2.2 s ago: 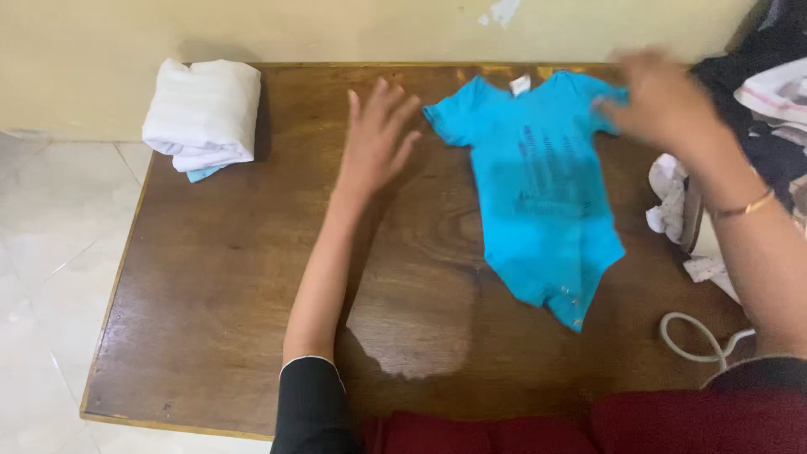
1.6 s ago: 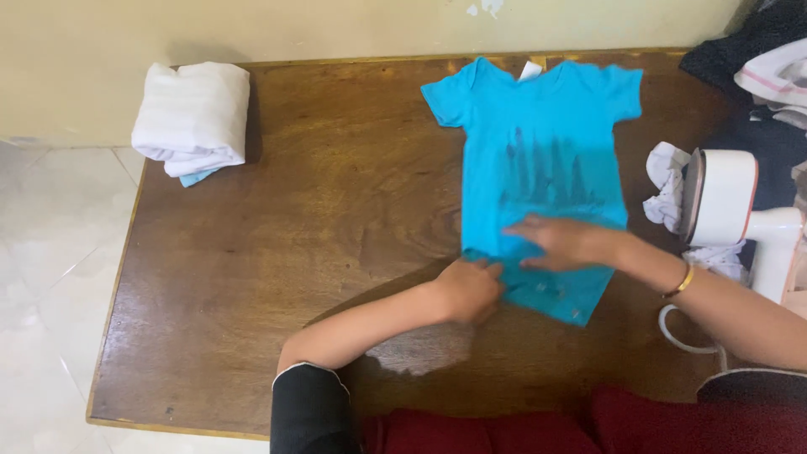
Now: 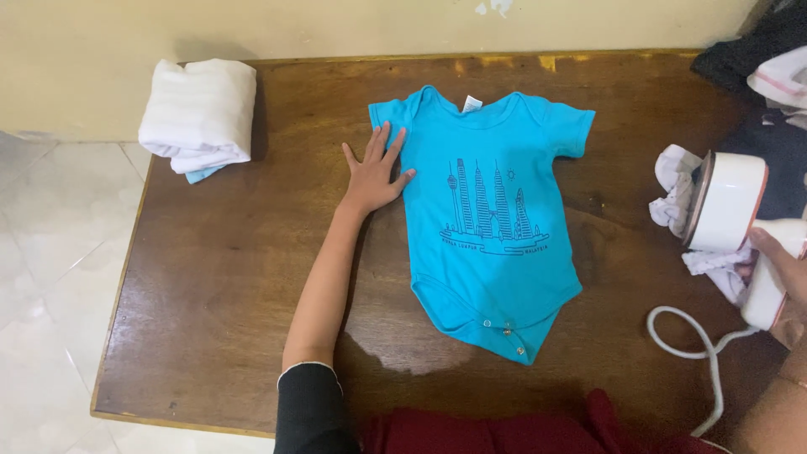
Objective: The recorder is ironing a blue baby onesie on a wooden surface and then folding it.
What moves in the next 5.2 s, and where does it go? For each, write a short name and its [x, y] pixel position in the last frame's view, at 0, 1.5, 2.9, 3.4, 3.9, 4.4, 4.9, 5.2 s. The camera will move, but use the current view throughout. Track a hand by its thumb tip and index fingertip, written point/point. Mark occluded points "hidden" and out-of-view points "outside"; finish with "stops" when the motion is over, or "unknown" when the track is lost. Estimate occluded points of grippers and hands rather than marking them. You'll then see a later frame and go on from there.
white and orange handheld iron: [746, 219] [502, 176] [463, 194] [453, 201] [448, 246] [456, 193] [443, 211] [454, 207]
left hand: [417, 171]/[404, 131] [488, 360]/[514, 346] [497, 412]/[535, 394] [496, 411]/[534, 393] [497, 411]/[533, 393] [495, 411]/[532, 392] [500, 385]/[525, 366] [475, 322]/[497, 297]
right hand: [761, 234]/[754, 244] [527, 194]/[532, 160] [484, 212]/[479, 163] [473, 215]/[469, 161] [483, 259]/[453, 220] [485, 207]/[477, 160] [477, 223]/[461, 177] [512, 227]/[508, 187]

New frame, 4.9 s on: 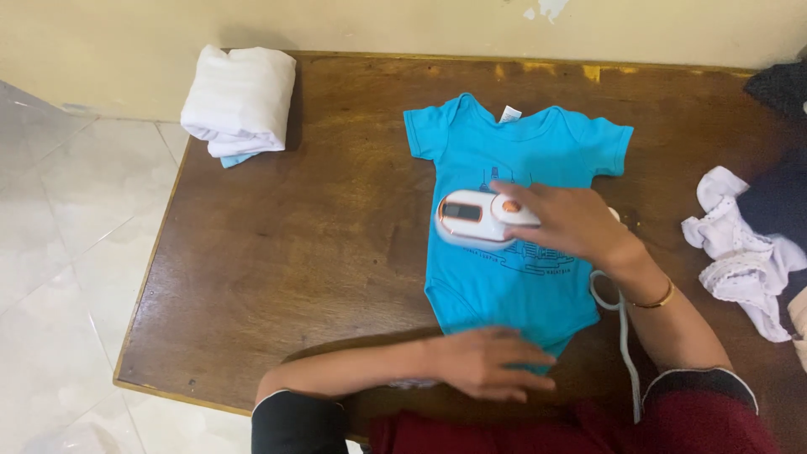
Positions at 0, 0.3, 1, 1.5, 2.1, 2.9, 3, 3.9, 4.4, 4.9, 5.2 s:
white and orange handheld iron: [489, 217] [496, 212] [498, 175] [484, 178] [492, 162] [492, 194] [490, 213] [506, 251] [516, 243] [516, 268] [521, 296]
left hand: [520, 397]/[548, 381] [499, 330]/[524, 307] [512, 360]/[536, 314] [513, 359]/[536, 314] [512, 357]/[535, 313] [402, 196]/[412, 198] [383, 187]/[394, 186] [439, 224]/[442, 194] stops
right hand: [512, 230]/[500, 182] [546, 238]/[545, 196] [531, 203]/[524, 152] [515, 207]/[505, 153] [524, 191]/[524, 140] [527, 217]/[533, 183] [532, 236]/[531, 203] [568, 264]/[542, 226] [557, 241]/[562, 226] [564, 302]/[551, 261] [578, 323]/[556, 288]

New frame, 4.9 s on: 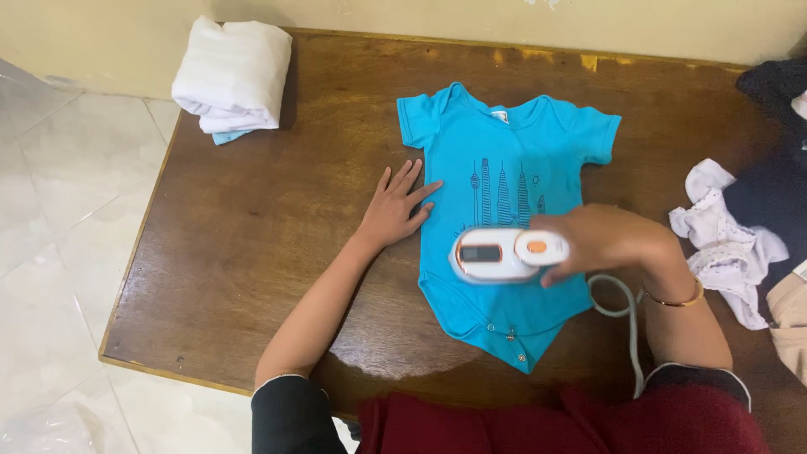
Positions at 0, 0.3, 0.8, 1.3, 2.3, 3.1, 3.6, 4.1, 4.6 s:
white and orange handheld iron: [509, 253] [514, 281] [571, 177] [548, 159] [545, 219] [523, 270] [551, 264] [572, 255] [594, 170]
right hand: [555, 287]/[544, 247] [568, 307]/[548, 273] [604, 198]/[617, 172] [569, 174]/[589, 153] [596, 234]/[579, 198] [578, 281]/[538, 250] [590, 257]/[571, 247] [614, 251]/[593, 234] [643, 156]/[640, 152]

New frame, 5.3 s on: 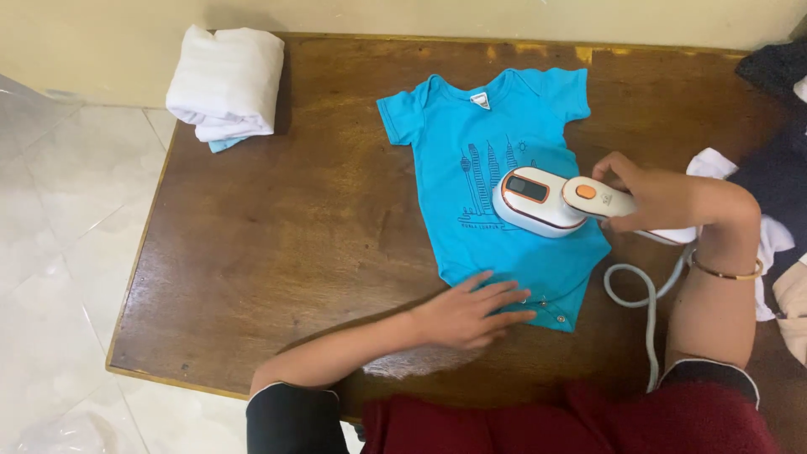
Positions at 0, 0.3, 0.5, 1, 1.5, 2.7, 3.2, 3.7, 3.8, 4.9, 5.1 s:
blue baby onesie: [502, 193] [502, 200] [499, 227] [504, 234] stops
white and orange handheld iron: [565, 202] [565, 219] [546, 227] [572, 145] [575, 160] [514, 179] [486, 179] [482, 169] [493, 153] [566, 188] [558, 169]
left hand: [500, 336]/[530, 311] [506, 349]/[528, 318] [510, 359]/[532, 334] [503, 367]/[520, 346] [504, 375]/[535, 342] stops
right hand: [616, 226]/[603, 176] [625, 247]/[604, 197] [597, 245]/[582, 203] [597, 167]/[614, 128] [607, 191]/[632, 157] [558, 200]/[547, 159] [522, 207]/[517, 162] [514, 187]/[520, 147] [522, 172]/[533, 133] [613, 213]/[630, 184] [604, 193]/[611, 153]

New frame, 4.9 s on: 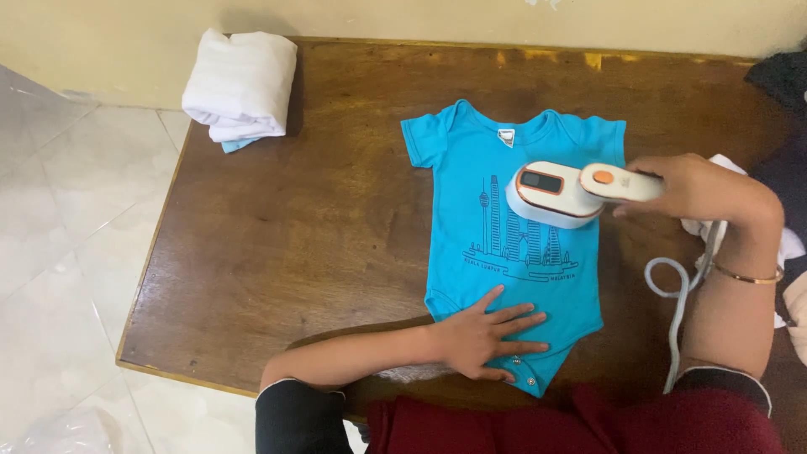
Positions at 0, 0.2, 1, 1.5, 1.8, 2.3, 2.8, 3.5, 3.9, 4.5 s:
white and orange handheld iron: [576, 192] [568, 173] [585, 149] [677, 102] [697, 95] [695, 94] stops
left hand: [511, 379]/[542, 347] [512, 379]/[543, 347] [512, 377]/[544, 344] [510, 374]/[541, 343] [510, 375]/[542, 344] [410, 183]/[427, 166] [402, 134]/[397, 122] [465, 174]/[459, 136] [466, 173]/[462, 144] [467, 174]/[463, 145]
right hand: [625, 218]/[642, 189] [616, 198]/[623, 157] [627, 177]/[638, 145] [720, 123]/[710, 119] [736, 116]/[718, 123] [736, 113]/[707, 123] [727, 112]/[700, 124] [721, 115]/[725, 145] [734, 117]/[757, 112] [605, 162]/[633, 159]

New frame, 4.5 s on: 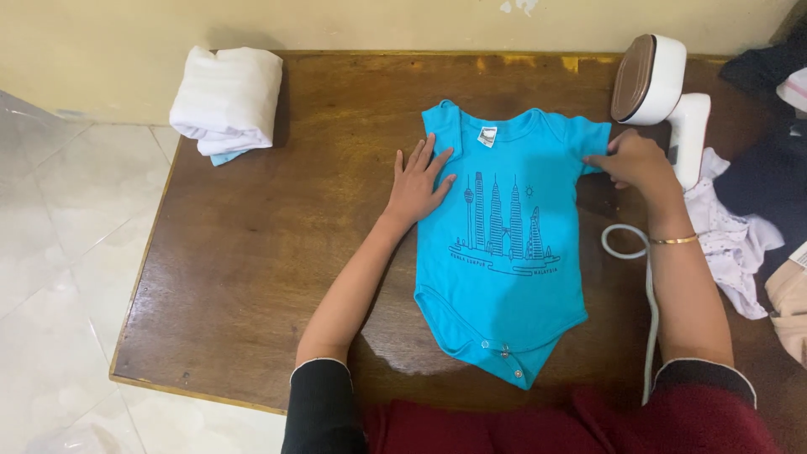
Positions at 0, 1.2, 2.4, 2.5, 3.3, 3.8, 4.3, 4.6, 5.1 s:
white and orange handheld iron: [663, 96] [663, 96] [569, 138] [568, 133] [551, 165] [513, 195] [475, 144] [466, 124] [461, 91]
left hand: [454, 177]/[449, 149] [454, 178]/[449, 149] [455, 178]/[449, 149] [455, 177]/[449, 148] [453, 175]/[447, 147] [432, 166]/[426, 137] [416, 164]/[414, 136] [428, 161]/[421, 148] [425, 162]/[430, 144]
right hand: [586, 161]/[613, 158] [696, 121]/[734, 121] [601, 175]/[623, 138] [598, 171]/[620, 133] [591, 200]/[600, 152] [558, 221]/[553, 179] [507, 174]/[516, 134] [495, 153]/[510, 118] [488, 122]/[501, 80]

